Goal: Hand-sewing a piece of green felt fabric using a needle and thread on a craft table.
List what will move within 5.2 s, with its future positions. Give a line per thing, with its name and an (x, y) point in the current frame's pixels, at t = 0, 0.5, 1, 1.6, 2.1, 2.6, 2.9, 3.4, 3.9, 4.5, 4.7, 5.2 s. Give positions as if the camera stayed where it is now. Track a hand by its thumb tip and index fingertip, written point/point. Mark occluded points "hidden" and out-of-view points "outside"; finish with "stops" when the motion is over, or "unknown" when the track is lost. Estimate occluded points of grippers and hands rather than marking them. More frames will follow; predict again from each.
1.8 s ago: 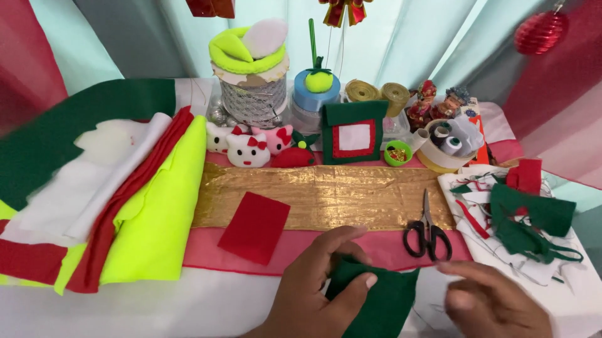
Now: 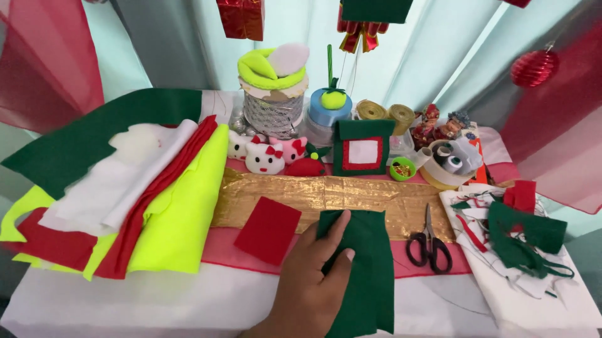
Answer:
dark green felt piece: (363, 270) (361, 276) (365, 276) (352, 282) (351, 281) (354, 286) (353, 285) (352, 283) (360, 286) (376, 292) stops
sewing needle with thread: hidden hidden (419, 270) (373, 251) (371, 244) (372, 245) (366, 243) (363, 263) (367, 251) (394, 245) (481, 219) (458, 230)
left hand: (349, 251)/(348, 210) (348, 253)/(346, 210) (351, 250)/(361, 224) (351, 245)/(347, 222) (347, 239)/(349, 236) (351, 246)/(348, 236) (355, 249)/(349, 239) (348, 246)/(345, 238) (358, 257)/(359, 248) (372, 267)/(373, 258) (370, 266)/(368, 252) (368, 267)/(368, 237)

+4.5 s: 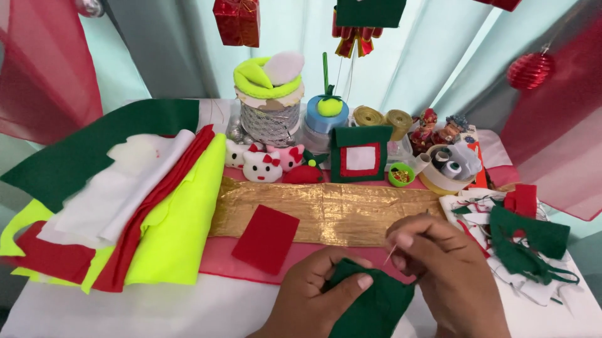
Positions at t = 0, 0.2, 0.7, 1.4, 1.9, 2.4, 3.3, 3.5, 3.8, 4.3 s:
sewing needle with thread: (390, 253) (477, 225) (455, 238) (425, 253) (384, 262) (384, 264) (383, 269) stops
left hand: (368, 277)/(369, 267) (366, 275)/(365, 261) (364, 277)/(364, 246) (374, 281)/(375, 271) (372, 274)/(374, 268) stops
right hand: (398, 237)/(397, 242) (489, 217)/(486, 220) (582, 221)/(598, 195) (446, 240)/(438, 239) (408, 265)/(381, 263) (402, 267)/(380, 269) (400, 265)/(379, 271) (399, 267)/(378, 272) (398, 266)/(378, 274) (392, 268)/(376, 269)

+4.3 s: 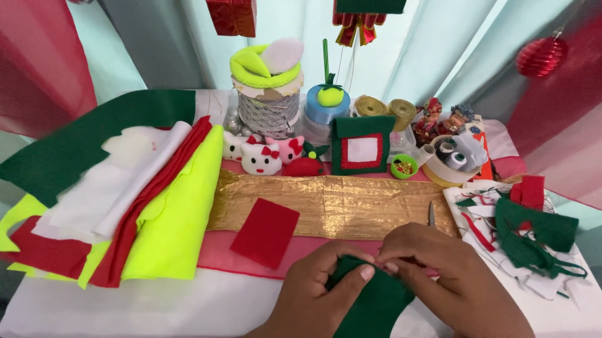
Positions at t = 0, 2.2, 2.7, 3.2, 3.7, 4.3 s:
dark green felt piece: (373, 300) (369, 300) (359, 298) (357, 296) (357, 297) (360, 301)
sewing needle with thread: (384, 267) hidden (374, 272) (377, 266) (377, 264) (373, 261)
left hand: (370, 267)/(374, 260) (365, 260)/(363, 258) (359, 259)/(360, 253) (358, 258)/(360, 255) (358, 258)/(361, 255) (362, 266)/(361, 256)
right hand: (392, 262)/(376, 264) (553, 322)/(550, 319) (388, 272)/(377, 264) (385, 274)/(382, 273) (383, 270)/(378, 269) (381, 266)/(377, 266)

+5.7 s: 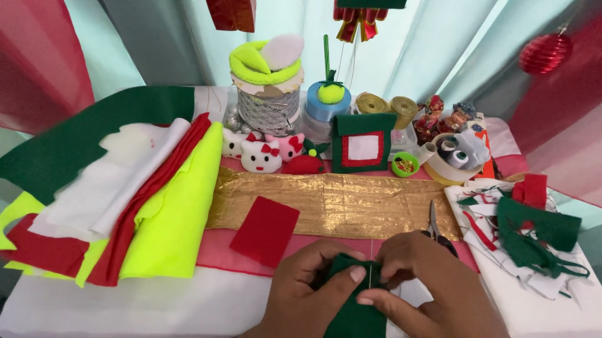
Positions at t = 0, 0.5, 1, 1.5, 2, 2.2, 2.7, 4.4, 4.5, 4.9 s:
dark green felt piece: (357, 302) (371, 303) (377, 304) (376, 300) (377, 298) (369, 296) (370, 298) (384, 302) (384, 301) (379, 300)
sewing needle with thread: (371, 266) (385, 277) (479, 232) hidden hidden hidden hidden hidden hidden (433, 235)
left hand: (361, 269)/(362, 259) (372, 274)/(375, 264) (371, 273)/(375, 264) (370, 269)/(373, 262) (369, 265)/(371, 261) (363, 259)/(365, 252) (367, 264)/(370, 255) (374, 270)/(378, 253) (375, 270)/(377, 254) (372, 266)/(377, 262)
right hand: (364, 296)/(381, 273) (385, 255)/(375, 256) (489, 219)/(482, 218) (587, 254)/(590, 273) (582, 244)/(576, 235) (398, 273)/(401, 254) (398, 267)/(394, 260) unknown

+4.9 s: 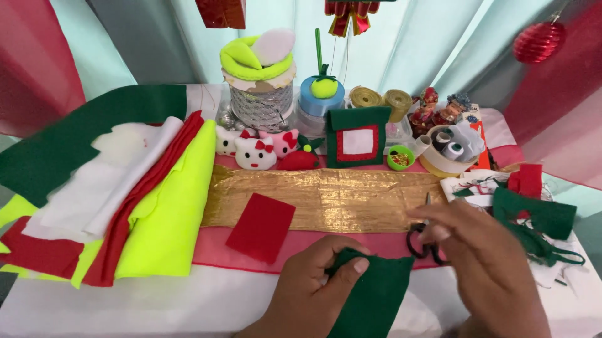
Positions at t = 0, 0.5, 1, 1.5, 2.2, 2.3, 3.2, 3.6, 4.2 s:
dark green felt piece: (373, 295) (372, 295) (372, 294) (371, 295) (381, 299) (388, 298) stops
sewing needle with thread: (425, 228) (382, 252) (384, 255) (385, 258) (392, 253) (388, 253) (393, 260) (392, 263) (386, 267)
left hand: (365, 260)/(370, 257) (363, 262)/(370, 256) (365, 260)/(366, 242) (358, 257)/(366, 242) (379, 281)/(381, 264) (379, 282)/(383, 261) (378, 280)/(386, 250) (378, 280)/(386, 248) (374, 273)/(382, 251)
right hand: (449, 222)/(423, 206) (398, 250)/(384, 257) (386, 255)/(383, 248) (385, 258)/(383, 264) (403, 249)/(390, 258) (406, 254)/(387, 259) (412, 260)/(385, 263) (409, 262)/(381, 268) (402, 263)/(380, 271)

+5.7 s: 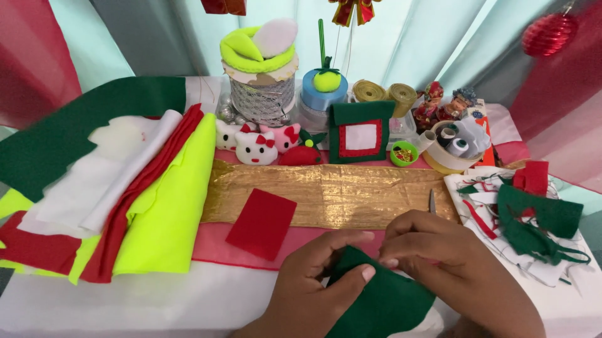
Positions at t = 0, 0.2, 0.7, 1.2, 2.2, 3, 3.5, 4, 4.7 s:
dark green felt piece: (383, 297) (384, 297) (384, 298) (380, 296) (377, 296) (381, 296) (403, 307) (398, 302) (362, 290)
sewing needle with thread: (384, 262) (384, 261) (382, 263) (393, 272) (530, 246) hidden hidden (429, 309) (397, 248)
left hand: (370, 267)/(375, 237) (371, 267)/(371, 235) (371, 267)/(372, 234) (368, 265)/(369, 235) (364, 263)/(367, 236) (368, 267)/(370, 246) (396, 333)/(394, 317) outside/(394, 327) (357, 254)/(356, 256)
right hand: (397, 252)/(381, 264) (395, 251)/(380, 265) (393, 257)/(377, 267) (394, 253)/(375, 259) (537, 246)/(538, 240) unknown

